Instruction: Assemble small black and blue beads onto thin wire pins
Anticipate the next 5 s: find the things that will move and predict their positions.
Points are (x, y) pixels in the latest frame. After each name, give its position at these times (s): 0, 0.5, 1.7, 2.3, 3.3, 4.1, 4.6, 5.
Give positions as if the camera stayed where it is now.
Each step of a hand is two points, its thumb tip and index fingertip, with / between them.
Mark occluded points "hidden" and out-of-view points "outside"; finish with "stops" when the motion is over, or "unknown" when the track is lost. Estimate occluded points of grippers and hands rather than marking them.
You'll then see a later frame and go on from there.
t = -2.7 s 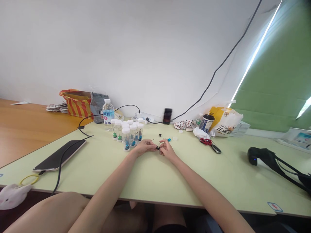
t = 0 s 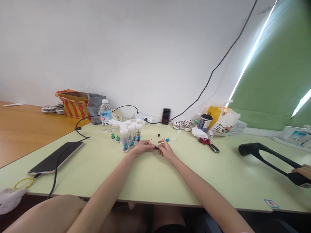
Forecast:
black bead on wire pin: (156, 148) (156, 148) hidden (163, 152) (167, 148) (168, 140) (161, 142) hidden
left hand: (154, 147)/(152, 147) (154, 147)/(152, 147) (158, 149)/(157, 147) (153, 137)/(155, 132) (151, 131)/(152, 129) (163, 146)/(162, 132) (164, 144)/(163, 132) (164, 144)/(165, 138)
right hand: (160, 148)/(159, 144) (160, 149)/(159, 143) (157, 147)/(158, 140) (163, 146)/(161, 145) (172, 141)/(169, 142) (177, 135)/(173, 135) (172, 137)/(167, 137) (168, 139)/(163, 141)

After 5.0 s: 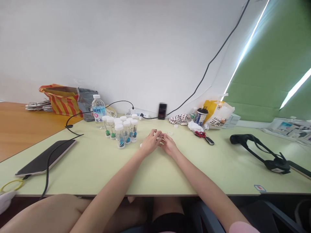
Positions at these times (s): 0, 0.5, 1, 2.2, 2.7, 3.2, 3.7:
left hand: (161, 139)/(162, 133) (152, 131)/(154, 124) (152, 131)/(151, 129) (158, 135)/(156, 125) (156, 135)/(154, 127) (159, 142)/(158, 139) (161, 145)/(160, 140)
right hand: (164, 133)/(159, 136) (168, 134)/(167, 135) (159, 143)/(160, 143) (165, 122)/(162, 121) (168, 134)/(170, 132) (167, 136)/(165, 133) (165, 133)/(166, 138)

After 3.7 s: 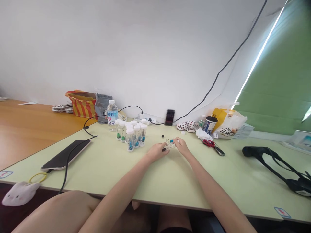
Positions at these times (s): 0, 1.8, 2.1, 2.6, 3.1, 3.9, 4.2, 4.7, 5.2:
black bead on wire pin: (164, 150) (147, 138) stops
clear plastic vial: (168, 146) (148, 131) stops
white vial cap: (175, 142) (148, 124) stops
left hand: (169, 151)/(168, 146) (158, 147)/(161, 135) (161, 146)/(156, 138) (164, 144)/(159, 137) (161, 140)/(159, 134) (159, 143)/(164, 138) (162, 146)/(165, 144) (163, 146)/(165, 145) (165, 142)/(165, 142)
right hand: (174, 139)/(174, 144) (161, 140)/(158, 139) (176, 138)/(173, 138) (167, 133)/(166, 131) (159, 128)/(157, 127) (168, 138)/(164, 135) (167, 143)/(165, 140) (172, 143)/(170, 142) (163, 143)/(161, 141)

